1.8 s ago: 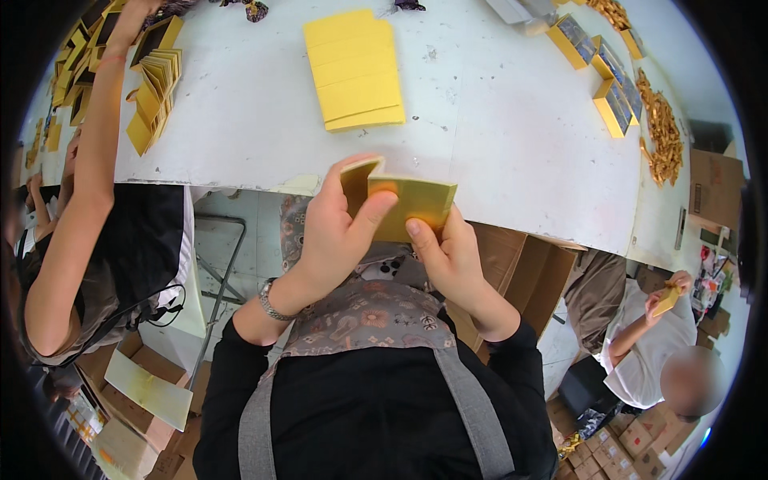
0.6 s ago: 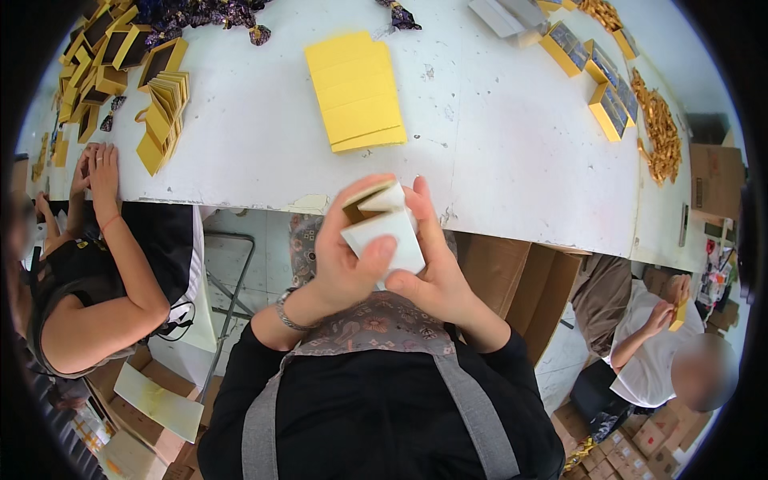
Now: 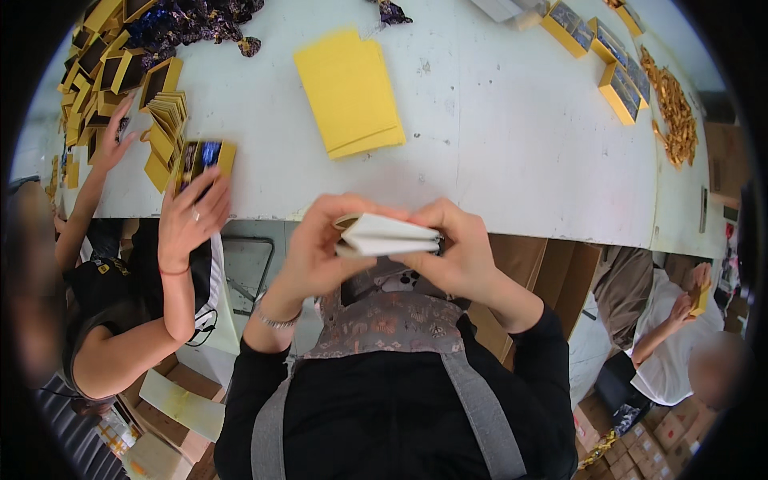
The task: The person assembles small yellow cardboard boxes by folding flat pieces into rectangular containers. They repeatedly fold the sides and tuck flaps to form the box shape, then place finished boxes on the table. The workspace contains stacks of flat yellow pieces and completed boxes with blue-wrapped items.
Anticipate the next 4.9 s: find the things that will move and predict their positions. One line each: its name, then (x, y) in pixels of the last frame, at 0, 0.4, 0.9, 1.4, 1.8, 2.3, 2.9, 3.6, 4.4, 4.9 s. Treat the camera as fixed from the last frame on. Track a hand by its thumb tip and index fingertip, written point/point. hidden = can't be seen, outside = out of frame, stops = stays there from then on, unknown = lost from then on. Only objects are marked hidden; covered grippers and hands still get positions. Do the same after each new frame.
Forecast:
bunch of creased gold cards: (386, 236) (391, 234) (350, 231) (245, 172) (163, 135) (170, 104) stops
bunch of creased gold cards: hidden hidden hidden hidden hidden hidden (348, 102) (339, 168) (401, 201) (411, 279)
left hand: (379, 269)/(360, 209) (377, 251)/(363, 224) (354, 244)/(337, 190) (246, 196)/(228, 163) (172, 149)/(144, 145) (200, 146)/(174, 137) (326, 88)/(296, 57) (308, 174)/(302, 137) (390, 202)/(384, 187) (423, 294)/(418, 233)
right hand: (396, 255)/(407, 228) (397, 264)/(407, 242) (375, 213)/(356, 235) (255, 133)/(269, 125) (175, 103)/(168, 94) (364, 64)/(398, 48) (375, 134)/(391, 84) (428, 174)/(396, 142) (432, 198)/(436, 175) (433, 283)/(404, 250)

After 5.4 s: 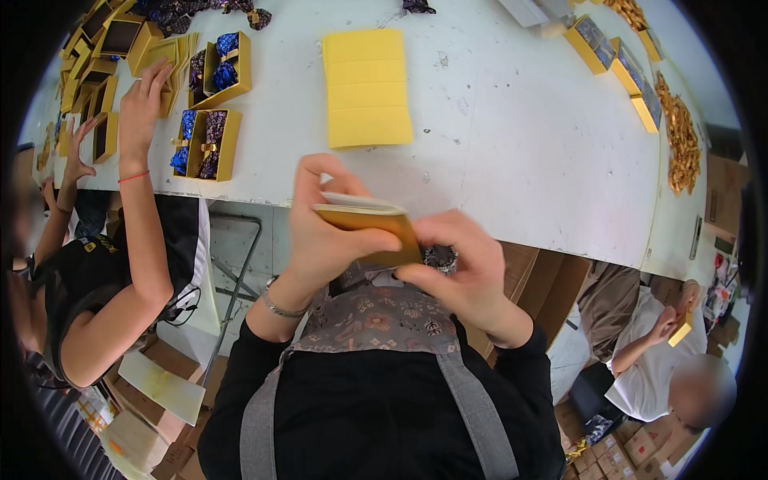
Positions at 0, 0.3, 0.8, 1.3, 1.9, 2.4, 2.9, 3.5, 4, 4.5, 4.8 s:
bunch of creased gold cards: (370, 228) (393, 220) (416, 227) (405, 238) (387, 257) (356, 215) (375, 226) (305, 205) (170, 71) stops
left hand: (400, 247)/(356, 189) (421, 257)/(392, 175) (368, 233)/(381, 209) (372, 279)/(372, 192) (391, 282)/(389, 215) (363, 220)/(357, 189) (385, 240)/(377, 205) (296, 254)/(284, 154) (134, 97)/(154, 79) (144, 96)/(118, 83) (368, 138)/(324, 87)
right hand: (403, 259)/(418, 229) (410, 250)/(420, 235) (420, 254)/(433, 238) (405, 255)/(421, 241) (381, 264)/(382, 248) (365, 262)/(382, 199) (362, 239)/(374, 222) (333, 233)/(320, 186) (173, 37)/(187, 5) outside (408, 112)/(421, 74)

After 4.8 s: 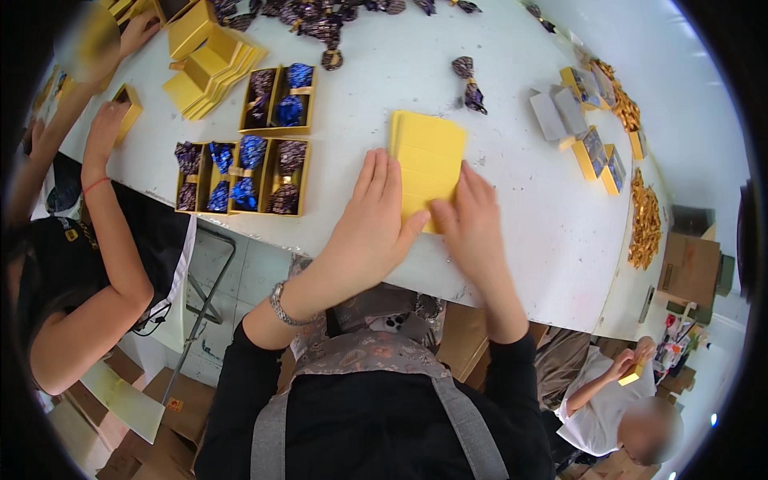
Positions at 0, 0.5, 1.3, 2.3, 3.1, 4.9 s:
bunch of creased gold cards: hidden (425, 171) (446, 182) (438, 273) (442, 336) (446, 284)
left hand: (416, 218)/(386, 159) (415, 210)/(399, 155) (413, 217)/(384, 154) (415, 274)/(406, 261) (432, 343)/(440, 313) (394, 283)/(423, 267)
right hand: (444, 197)/(461, 167) (433, 213)/(460, 169) (449, 218)/(487, 169) (453, 277)/(472, 263) (466, 329)/(441, 296) (453, 298)/(462, 281)

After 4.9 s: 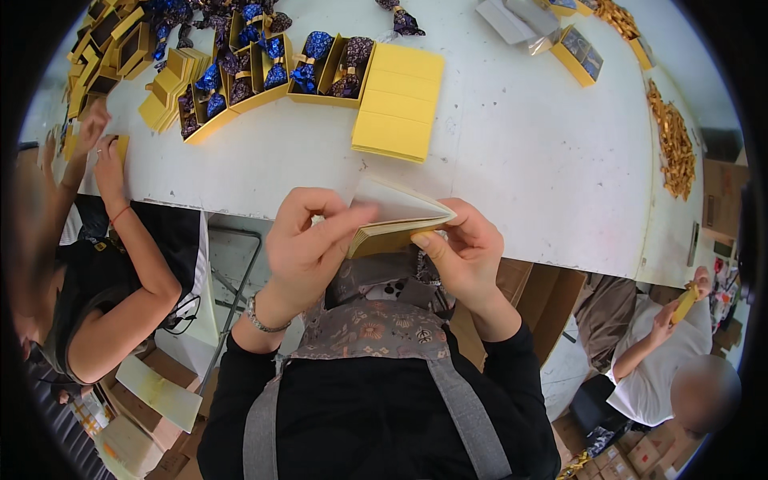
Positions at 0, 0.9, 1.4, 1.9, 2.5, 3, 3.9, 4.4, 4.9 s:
bunch of creased gold cards: (400, 223) (385, 230) (404, 205) (408, 185) (401, 208) (411, 226) (401, 204) (373, 190) (370, 190)
left hand: (343, 231)/(360, 206) (356, 276)/(385, 216) (370, 215)/(369, 180) (396, 196)/(373, 169) (388, 214)/(383, 195) (381, 222)/(384, 208) (386, 197)/(373, 151) (366, 180)/(352, 139) (363, 180)/(340, 137)
right hand: (414, 238)/(420, 217) (380, 257)/(391, 233) (420, 212)/(471, 151) (423, 194)/(445, 157) (423, 221)/(433, 183) (429, 239)/(430, 220) (395, 215)/(395, 191) (420, 212)/(413, 195) (399, 236)/(390, 197)

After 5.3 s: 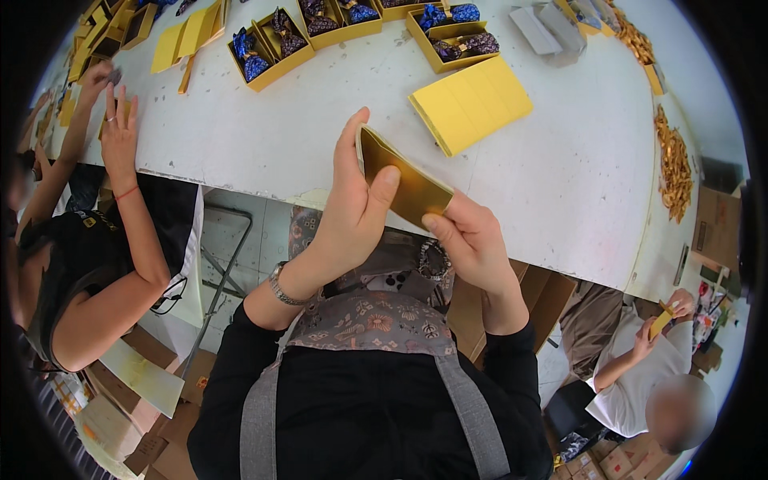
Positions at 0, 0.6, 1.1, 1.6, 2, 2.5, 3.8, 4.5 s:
bunch of creased gold cards: (403, 182) (402, 162) (401, 194) (383, 162) (379, 155) (384, 172) (397, 175) (414, 142)
left hand: (393, 171)/(364, 116) (401, 172)/(384, 134) (400, 199)/(397, 173) (386, 152)/(372, 134) (400, 147)/(372, 139) (393, 176)/(394, 141) (419, 188)/(407, 121) (409, 164)/(387, 132)
right hand: (427, 214)/(426, 209) (443, 180)/(428, 160) (439, 214)/(407, 200) (420, 181)/(415, 160) (415, 186)/(425, 151) (428, 190)/(403, 151) (410, 201)/(403, 151) (418, 162)/(447, 123)

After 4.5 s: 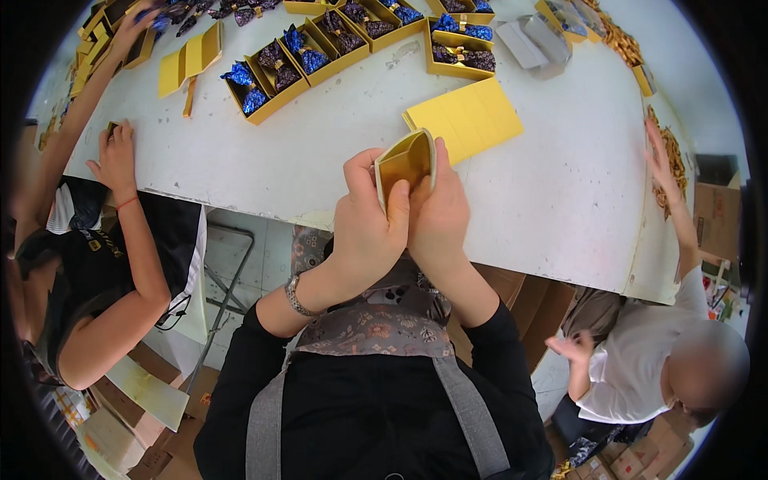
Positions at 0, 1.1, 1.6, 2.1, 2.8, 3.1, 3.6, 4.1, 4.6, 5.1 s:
bunch of creased gold cards: (406, 166) (390, 159) (393, 174) (397, 234) (169, 69) (184, 67) (194, 43) stops
bunch of flat gold cards: hidden (532, 111) (532, 111) (532, 111) (532, 111) (532, 111) (532, 113) (494, 121) (500, 136) (532, 137)
stack of flat yellow cards: (466, 120) (466, 120) (466, 120) (466, 120) (466, 120) (466, 120) (466, 120) (466, 122) (464, 133) (461, 105)
left hand: (403, 185)/(381, 155) (364, 165)/(371, 148) (400, 209)/(390, 164) (404, 260)/(405, 182) (144, 57)/(184, 32) (177, 54)/(165, 50) (388, 135)/(396, 80) (438, 124)/(442, 100) (465, 119)/(467, 108) (441, 94)/(429, 45)
right hand: (412, 182)/(438, 143) (419, 183)/(446, 155) (391, 188)/(401, 165) (393, 235)/(390, 217) (175, 51)/(186, 34) (203, 51)/(208, 45) (532, 160)/(549, 118) (462, 197)/(481, 150) (524, 154)/(501, 128) (548, 155)/(539, 135)

